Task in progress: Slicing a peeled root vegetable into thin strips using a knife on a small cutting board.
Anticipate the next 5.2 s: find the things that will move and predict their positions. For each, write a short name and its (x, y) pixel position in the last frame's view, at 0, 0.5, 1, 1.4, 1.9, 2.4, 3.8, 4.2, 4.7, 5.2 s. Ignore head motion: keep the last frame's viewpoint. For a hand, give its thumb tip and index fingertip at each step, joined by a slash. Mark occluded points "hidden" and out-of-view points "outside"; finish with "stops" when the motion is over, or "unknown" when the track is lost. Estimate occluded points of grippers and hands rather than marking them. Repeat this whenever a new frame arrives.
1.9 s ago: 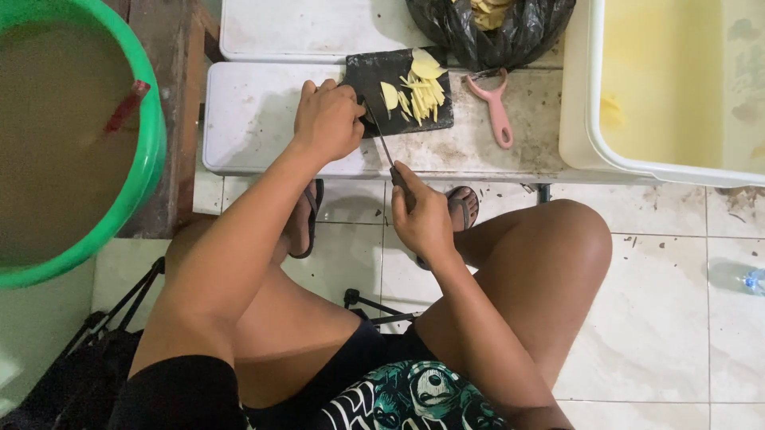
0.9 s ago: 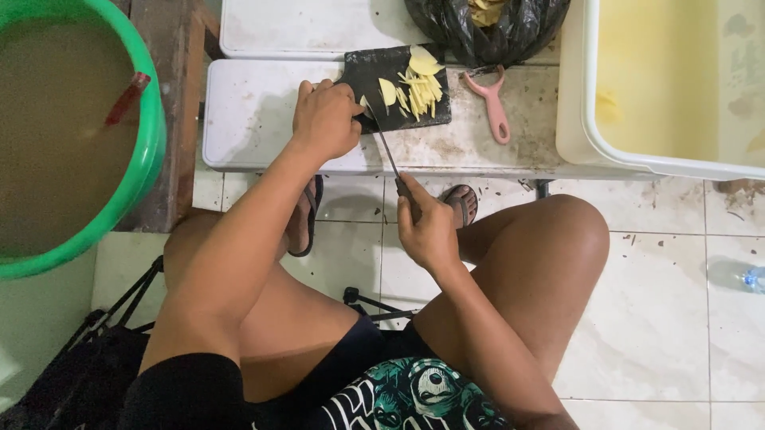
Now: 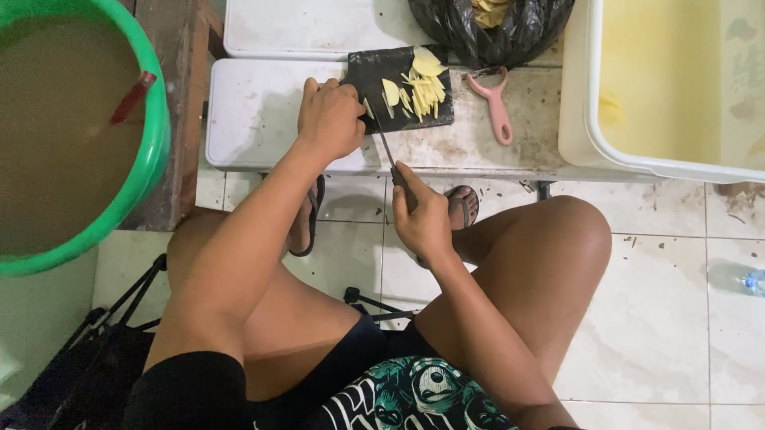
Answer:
kitchen knife with dark handle: (391, 160) (387, 154) (392, 159) (403, 175) (402, 168) (392, 168) (422, 158) (402, 159) (396, 156) (393, 158)
pale yellow half-round vegetable slice: (390, 92) (390, 92) (390, 92) (390, 92) (390, 92) (390, 92) (362, 98) (373, 113) (377, 110) hidden
left hand: (357, 117)/(356, 127) (361, 118)/(353, 129) (359, 128)/(357, 123) (353, 127)/(358, 120) (340, 110)/(354, 104) (367, 91)/(378, 89) (352, 95)/(355, 95) (368, 111)/(366, 113) (368, 117)/(366, 114) (371, 116)/(370, 119)
right hand: (400, 189)/(398, 164) (397, 185)/(394, 158) (404, 189)/(400, 166) (418, 215)/(414, 191) (418, 206)/(413, 179) (403, 200)/(401, 175) (427, 195)/(428, 168) (412, 191)/(410, 164) (403, 187)/(405, 161) (399, 191)/(399, 166)

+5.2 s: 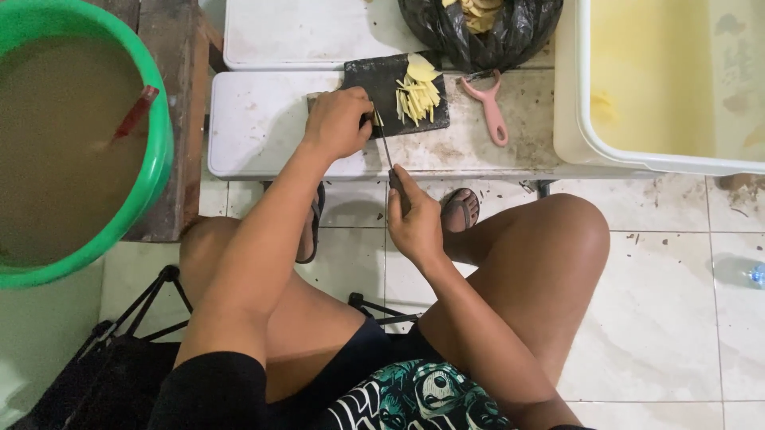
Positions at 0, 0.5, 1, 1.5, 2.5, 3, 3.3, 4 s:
right hand: (397, 193)/(396, 168) (403, 191)/(400, 168) (407, 191)/(403, 166) (402, 184)/(400, 159) (403, 192)/(399, 167) (399, 190)/(396, 163) (408, 204)/(405, 178) (398, 196)/(396, 172)

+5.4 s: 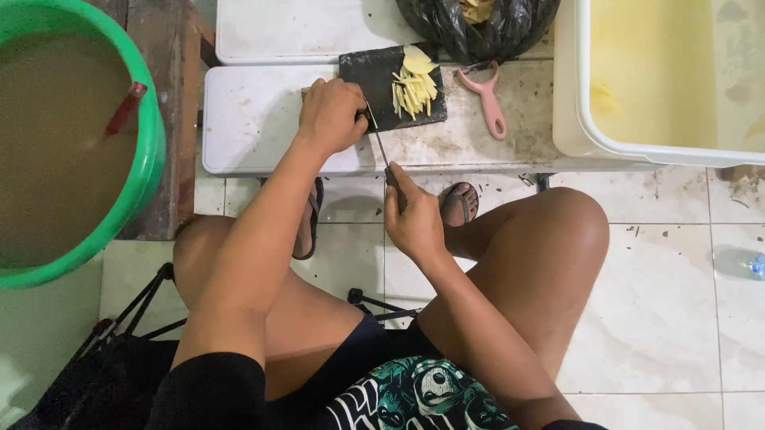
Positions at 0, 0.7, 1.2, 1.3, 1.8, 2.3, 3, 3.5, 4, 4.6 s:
kitchen knife with dark handle: (385, 159) (395, 164) (383, 160) (382, 160) (389, 161) (381, 162) (381, 157) (394, 170) (387, 163) (412, 153)
left hand: (363, 116)/(364, 108) (362, 116)/(361, 119) (362, 117)/(363, 110) (362, 117)/(363, 111) (362, 115)/(359, 119) (347, 113)/(347, 124) (354, 114)/(358, 112) (356, 119)/(356, 121) (334, 107)/(341, 101) (377, 137)/(389, 115)
right hand: (393, 190)/(392, 164) (403, 198)/(403, 169) (391, 193)/(391, 166) (392, 192)/(390, 166) (397, 193)/(398, 166) (388, 194)/(389, 167) (389, 188)/(389, 162) (404, 206)/(402, 182) (399, 195)/(396, 170) (416, 191)/(416, 164)

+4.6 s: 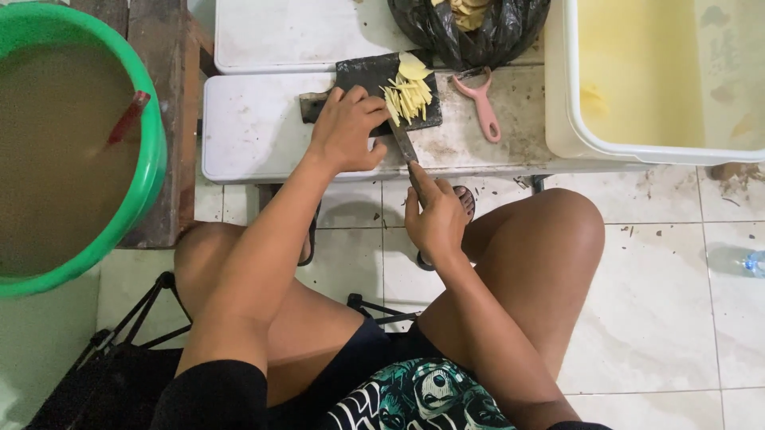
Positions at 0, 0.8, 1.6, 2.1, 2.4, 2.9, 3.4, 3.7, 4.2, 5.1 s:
kitchen knife with dark handle: (409, 155) (439, 151) (482, 134) (440, 145) (406, 106) (390, 121) (380, 130) (376, 138) stops
broad yellow vegetable slice: (414, 70) (414, 70) (413, 67) (370, 77) (348, 114) (355, 104) (359, 100) (362, 104) (362, 107) (362, 110)
left hand: (375, 141)/(386, 119) (386, 80)/(384, 73) (409, 71)/(405, 70) (369, 82)/(363, 86) (340, 120)/(339, 117) (354, 122)/(351, 118) (359, 114)/(354, 115) stops
right hand: (414, 193)/(413, 166) (449, 188)/(450, 163) (491, 171)/(495, 143) (454, 175)/(447, 156) (423, 133)/(418, 116) (398, 153)/(399, 128) (391, 167)/(390, 142) (387, 171)/(383, 143) stops

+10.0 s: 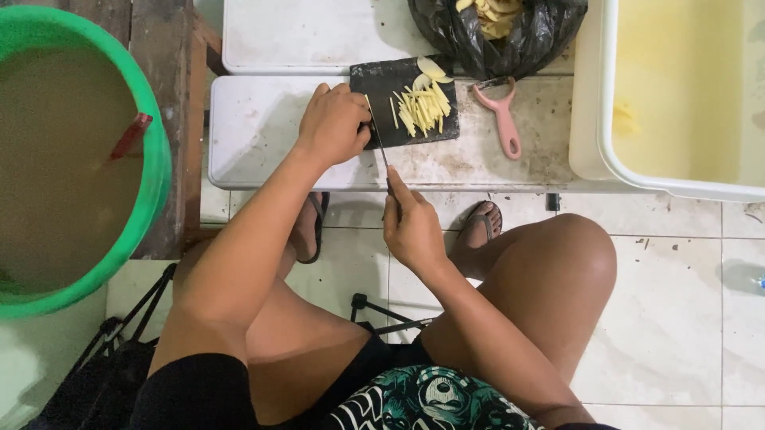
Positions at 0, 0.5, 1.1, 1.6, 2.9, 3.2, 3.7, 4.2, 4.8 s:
kitchen knife with dark handle: (385, 161) (386, 161) (384, 162) (380, 160) (384, 165) (383, 166) (383, 166) (381, 161) (403, 176)
right hand: (394, 200)/(391, 171) (395, 200)/(391, 172) (393, 203)/(391, 174) (389, 199)/(388, 170) (396, 206)/(391, 176) (393, 206)/(389, 178) (392, 206)/(389, 176) (391, 199)/(387, 170) (416, 215)/(410, 185)

